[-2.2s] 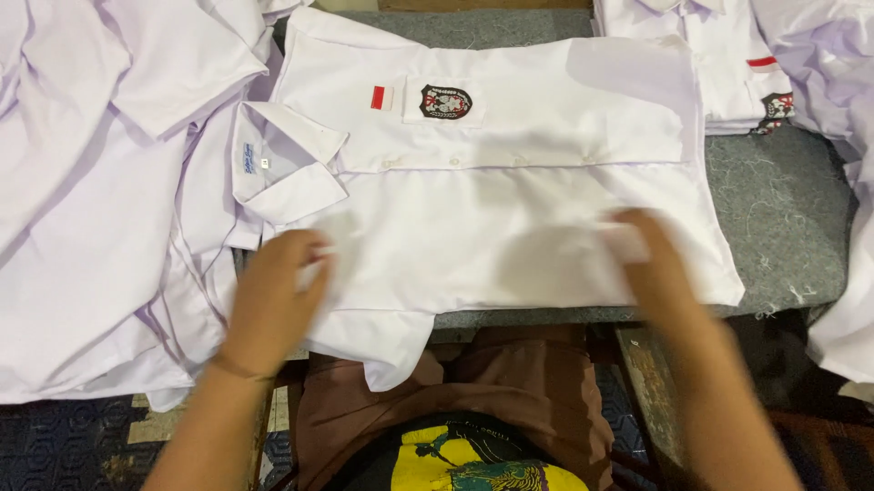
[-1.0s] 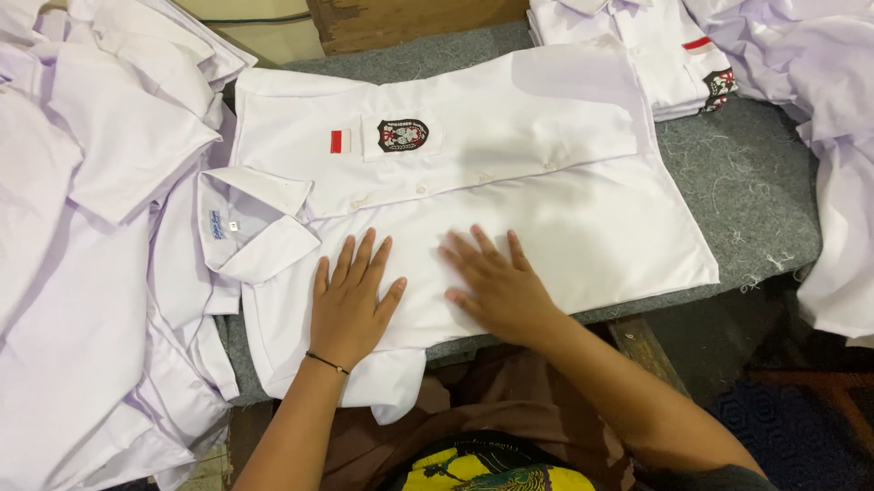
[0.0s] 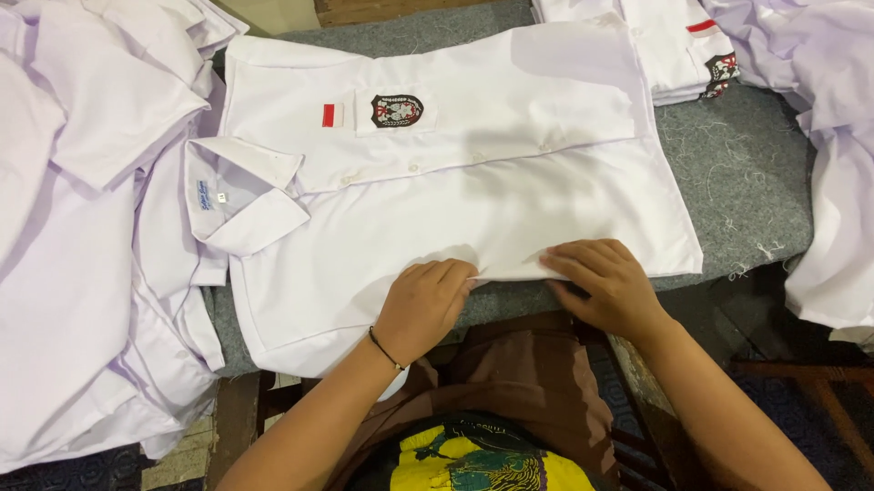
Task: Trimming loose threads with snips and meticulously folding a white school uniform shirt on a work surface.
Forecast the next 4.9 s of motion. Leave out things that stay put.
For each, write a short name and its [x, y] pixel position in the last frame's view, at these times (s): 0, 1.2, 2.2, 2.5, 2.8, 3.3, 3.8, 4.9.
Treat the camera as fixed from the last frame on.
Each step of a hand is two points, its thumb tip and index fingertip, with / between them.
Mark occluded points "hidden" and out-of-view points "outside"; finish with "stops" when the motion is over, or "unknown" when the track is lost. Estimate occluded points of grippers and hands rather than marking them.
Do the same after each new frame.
left hand: [471, 282]/[473, 279] [471, 281]/[472, 279] [475, 261]/[480, 228] [497, 314]/[503, 255] [427, 338]/[445, 288] [366, 361]/[363, 295] [370, 278]/[369, 243] [322, 265]/[303, 228]
right hand: [556, 278]/[546, 262] [682, 251]/[684, 237] [696, 248]/[716, 267] [708, 245]/[716, 247] [524, 244]/[520, 223] [558, 217]/[565, 174] [487, 223]/[492, 187] [516, 209]/[533, 169]

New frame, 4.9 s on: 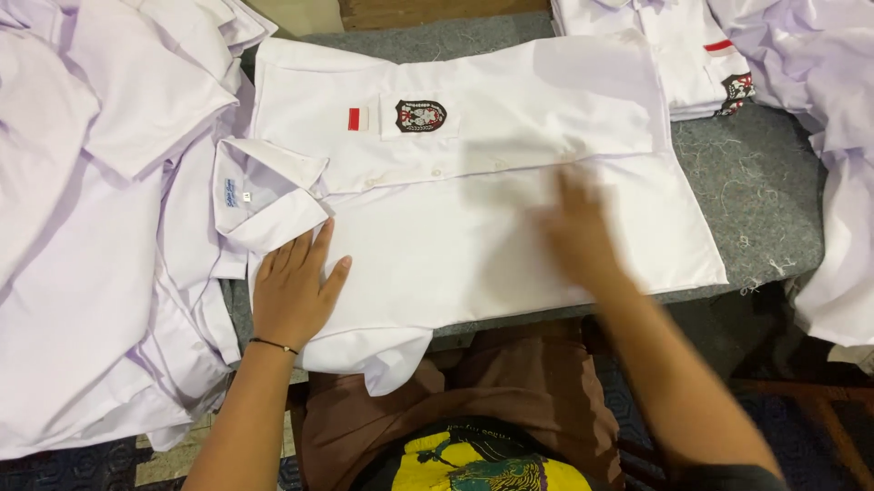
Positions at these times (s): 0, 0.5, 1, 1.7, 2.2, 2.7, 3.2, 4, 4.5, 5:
left hand: [347, 261]/[328, 224] [348, 257]/[329, 223] [350, 259]/[331, 223] [357, 255]/[335, 220] [347, 261]/[327, 224] [339, 261]/[323, 224] [337, 259]/[321, 220] [337, 261]/[321, 223] [417, 274]/[405, 233] [337, 277]/[323, 237]
right hand: [538, 215]/[556, 175] [545, 238]/[550, 195] [652, 200]/[687, 161] [616, 227]/[620, 187] [479, 242]/[493, 199] [457, 240]/[458, 198] [628, 193]/[659, 166] [538, 223]/[551, 184] [615, 213]/[639, 181] [615, 217]/[638, 185]

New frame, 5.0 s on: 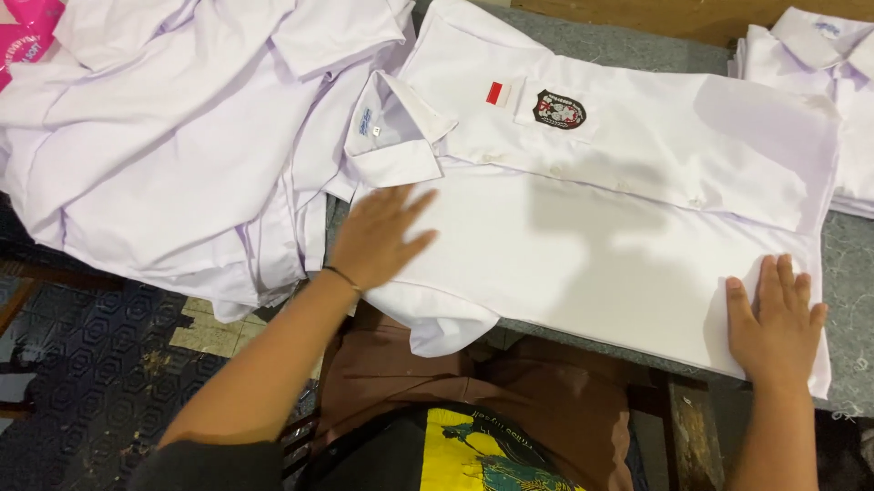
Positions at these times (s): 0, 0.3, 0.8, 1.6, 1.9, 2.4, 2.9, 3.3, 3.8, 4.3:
white school uniform shirt: [571, 191] [571, 191] [571, 191] [569, 190] [567, 189] [569, 193] [569, 193] [576, 201] [596, 161] [589, 148]
left hand: [439, 232]/[436, 192] [386, 225]/[390, 194] [466, 256]/[474, 216] [359, 277]/[341, 255] [361, 286]/[343, 256] [346, 365]/[335, 388] [403, 169]/[405, 163] [435, 86]/[406, 65] [431, 1]/outside [444, 100]/[446, 67]
right hand: [735, 282]/[771, 259] [735, 281]/[771, 256] [736, 280]/[772, 258] [696, 277]/[716, 252] [689, 275]/[707, 249] [690, 275]/[707, 250] [800, 218]/[808, 218] [809, 183]/[847, 188] outside [654, 226]/[645, 209]

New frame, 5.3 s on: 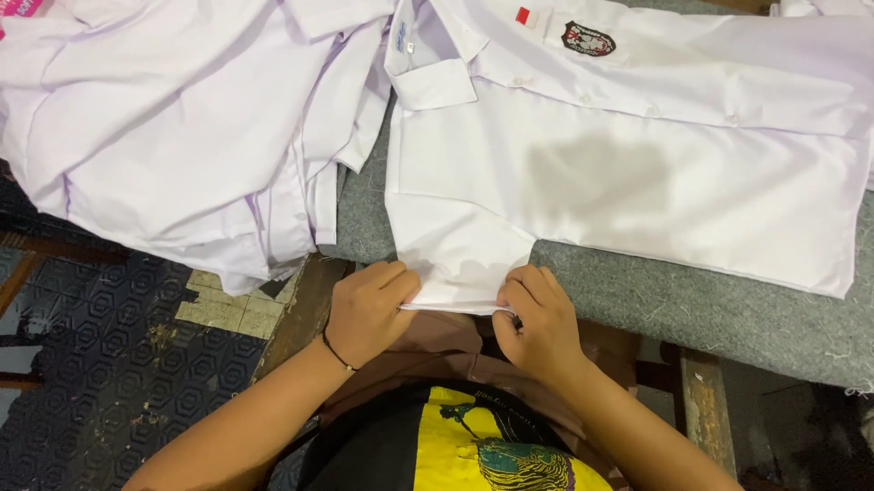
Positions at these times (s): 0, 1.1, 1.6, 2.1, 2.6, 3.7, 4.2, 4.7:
left hand: [416, 284]/[405, 305] [432, 315]/[426, 309] [474, 342]/[496, 311] [515, 342]/[534, 264] [525, 309]/[539, 243] [546, 276]/[539, 202] [562, 386]/[596, 358] [566, 382]/[590, 355]
right hand: [512, 300]/[504, 310] [516, 316]/[518, 311] [504, 237]/[484, 206] [536, 218]/[512, 194] [549, 208]/[520, 198] [565, 197]/[544, 180] [571, 192]/[551, 183] [562, 195]/[547, 183]

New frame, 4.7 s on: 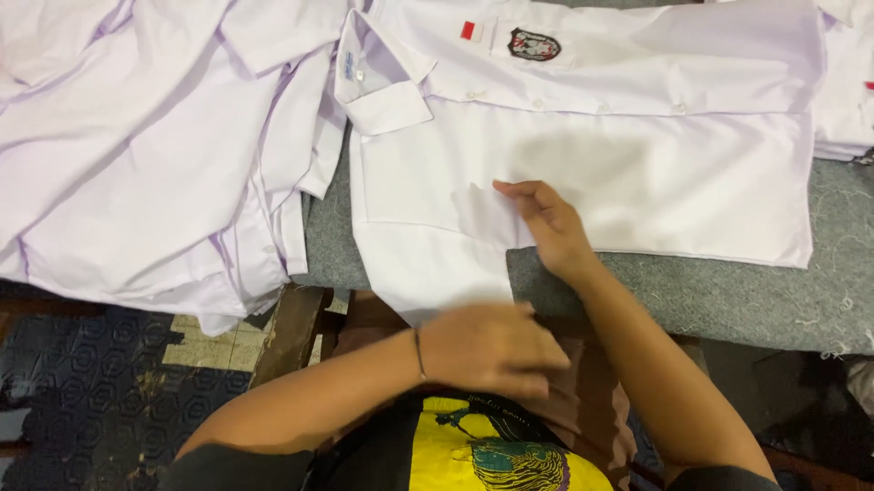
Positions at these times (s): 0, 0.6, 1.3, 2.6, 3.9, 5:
white school uniform shirt: [554, 123] [554, 123] [554, 123] [564, 129] [560, 156] [560, 156]
left hand: [542, 386]/[565, 355] [469, 183]/[457, 143] [451, 194]/[443, 151] [371, 231]/[350, 239] [509, 203]/[511, 175] [414, 209]/[411, 170]
right hand: [521, 201]/[505, 191] [596, 185]/[593, 161] [627, 201]/[634, 157] [797, 246]/[812, 272] [548, 217]/[549, 182] [606, 251]/[609, 207]

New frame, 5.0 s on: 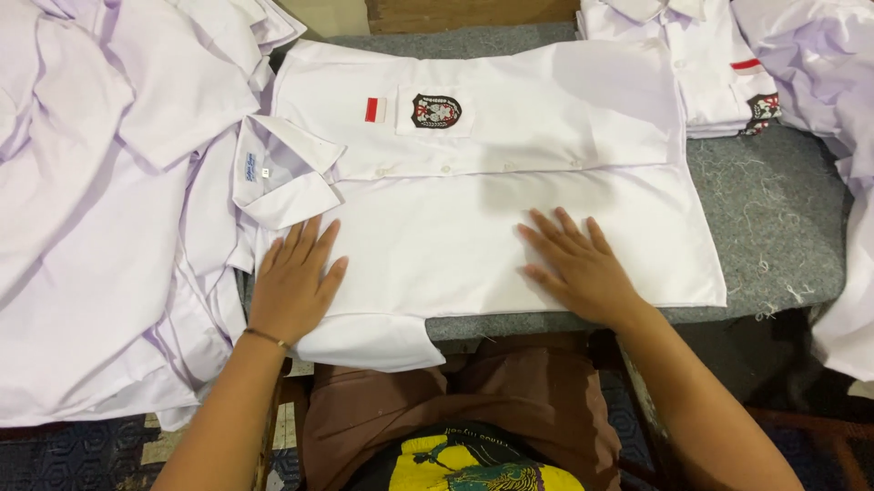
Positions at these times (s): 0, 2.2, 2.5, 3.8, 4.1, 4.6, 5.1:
white school uniform shirt: [471, 185] [479, 444] outside [480, 260] [489, 263] [491, 262] [496, 252]
black and pink thread snips: hidden [500, 144] [500, 144] [525, 98] [709, 155] [729, 187] [759, 209]
left hand: [342, 264]/[335, 227] outside outside [296, 147]/[305, 138] [298, 156]/[307, 145] [305, 175]/[302, 144] [332, 123]/[339, 121]

